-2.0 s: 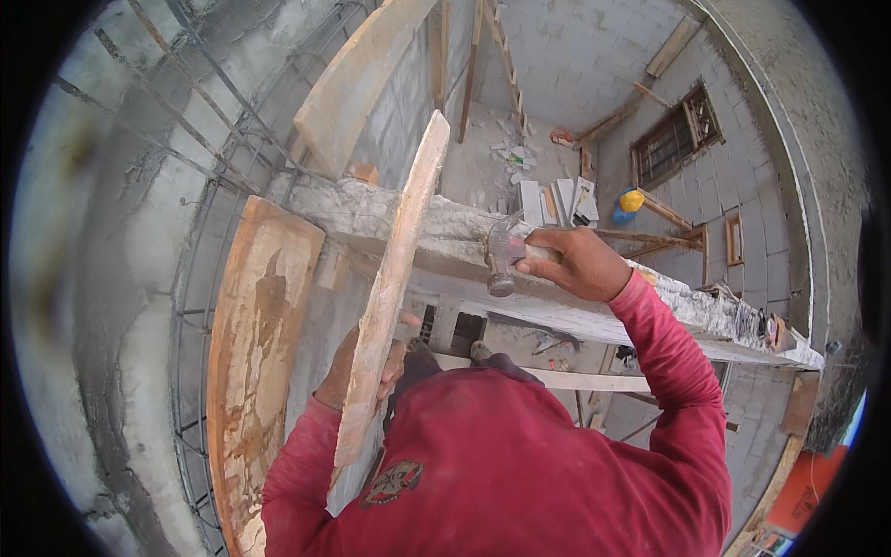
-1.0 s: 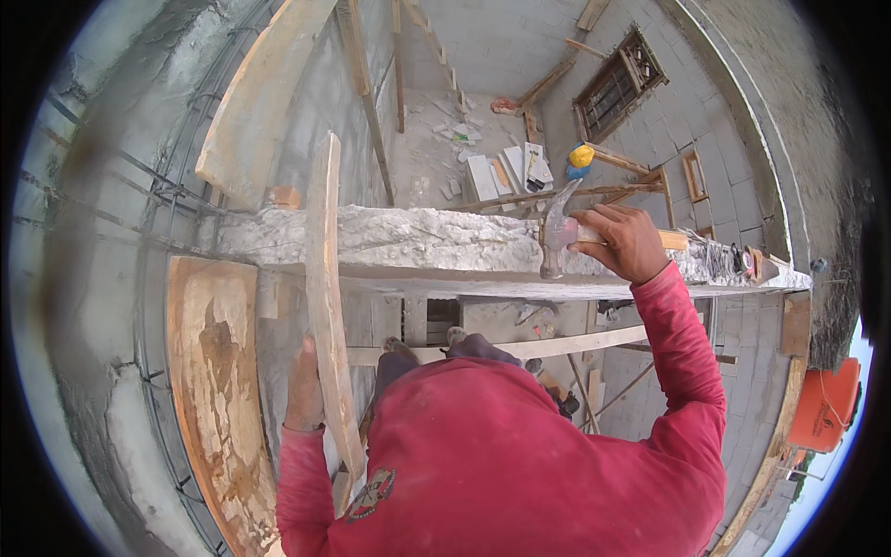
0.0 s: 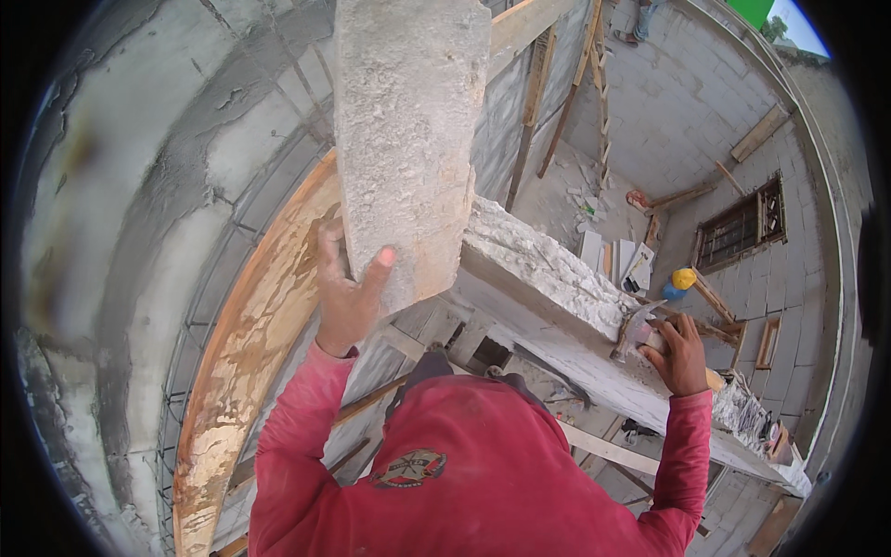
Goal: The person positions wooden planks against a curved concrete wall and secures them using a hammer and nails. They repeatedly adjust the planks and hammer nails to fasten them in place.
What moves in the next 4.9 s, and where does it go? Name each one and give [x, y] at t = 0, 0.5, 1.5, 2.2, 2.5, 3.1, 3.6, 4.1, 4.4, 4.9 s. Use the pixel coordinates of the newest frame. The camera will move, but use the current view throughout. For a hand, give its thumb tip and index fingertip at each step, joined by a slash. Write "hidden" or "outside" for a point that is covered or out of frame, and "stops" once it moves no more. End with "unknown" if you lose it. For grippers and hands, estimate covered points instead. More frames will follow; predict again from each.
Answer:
cement-crusted wooden plank: [408, 146] [304, 89] [414, 38] [282, 38] [300, 46] [305, 56] [318, 60] [350, 52] [368, 54] [384, 96]
left hand: [385, 248]/[354, 213] [355, 141]/[316, 105] [345, 151]/[322, 117] [314, 77]/[295, 64] [327, 85]/[311, 73] [332, 90]/[321, 84] [340, 94]/[332, 89] [365, 93]/[355, 87] [382, 92]/[369, 84] [375, 106]/[356, 82]
right hand: [643, 352]/[656, 323] [656, 351]/[682, 308] outside [397, 148]/[407, 136] [365, 207]/[371, 191] [355, 188]/[383, 162] [358, 173]/[389, 156] [362, 178]/[391, 172] [386, 182]/[415, 176] [712, 326]/[721, 319]

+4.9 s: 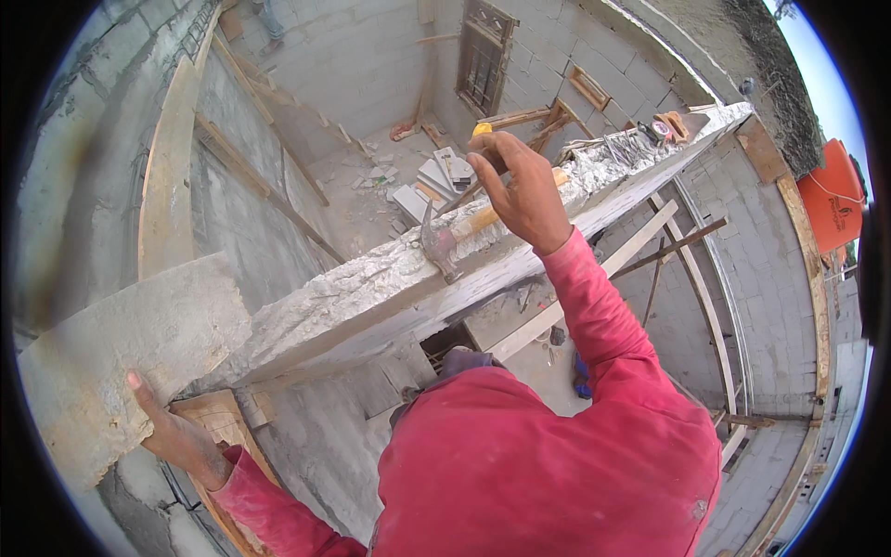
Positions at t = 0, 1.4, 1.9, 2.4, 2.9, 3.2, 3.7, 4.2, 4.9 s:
cement-crusted wooden plank: [132, 359] [298, 377] [306, 353] [303, 353] [305, 347] [303, 351] [303, 344] [306, 351] [249, 324]
claw hammer with wooden handle: [471, 226] [477, 210] [442, 260] [404, 266] [416, 266] [396, 281] [382, 312] [400, 229] [390, 219]
left hand: [132, 376]/[117, 368] [313, 379]/[302, 365] [313, 366]/[306, 355] [309, 362]/[298, 352] [311, 358]/[301, 349] [314, 358]/[307, 348] [311, 358]/[316, 342] [306, 376]/[303, 357] [326, 376]/[312, 364]
right hand: [472, 167]/[474, 152] [479, 230]/[461, 205] [423, 279]/[423, 255] [393, 299]/[380, 266] [407, 294]/[396, 263] [379, 326]/[360, 297] [384, 330]/[369, 304] [365, 259]/[358, 239] [352, 240]/[347, 226]

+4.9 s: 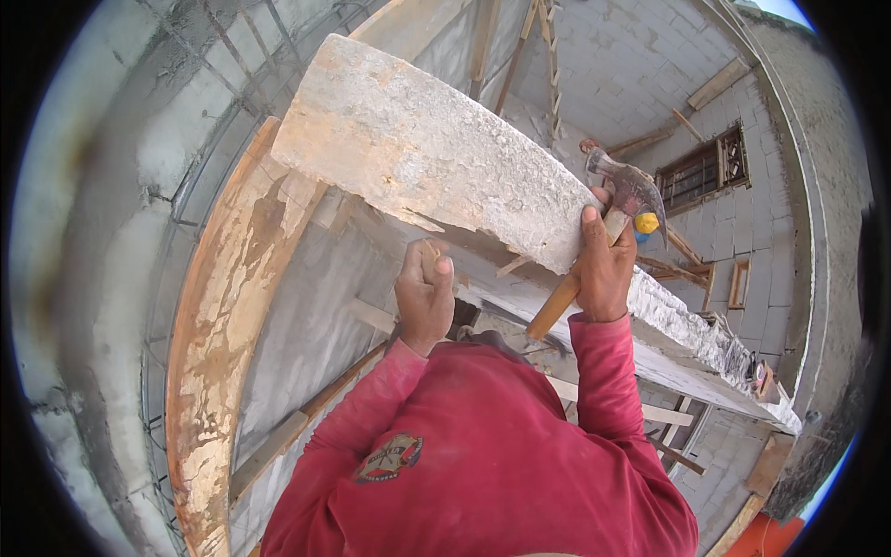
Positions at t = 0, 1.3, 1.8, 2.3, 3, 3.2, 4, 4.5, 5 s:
cement-crusted wooden plank: [432, 153] [248, 35] [241, 56] [364, 227] [358, 222] [319, 194] [242, 40] [242, 28] [242, 33]
claw hammer with wooden handle: [613, 226] [530, 198] [458, 189] [530, 264] [568, 266] [606, 252] [581, 248] [498, 192] [333, 183]
left hand: [444, 262]/[424, 235] [227, 37]/[213, 41] [233, 87]/[212, 78] [331, 262]/[307, 238] [335, 269]/[320, 239] [265, 246]/[246, 228] [221, 8]/[202, 15] [219, 12]/[205, 5] [227, 15]/[213, 21]
right hand: [590, 209]/[588, 193] [505, 184]/[501, 165] [447, 194]/[439, 165] [523, 285]/[526, 256] [538, 292]/[547, 261] [577, 255]/[584, 238] [566, 237]/[566, 231] [483, 193]/[474, 190] [319, 205]/[321, 181]

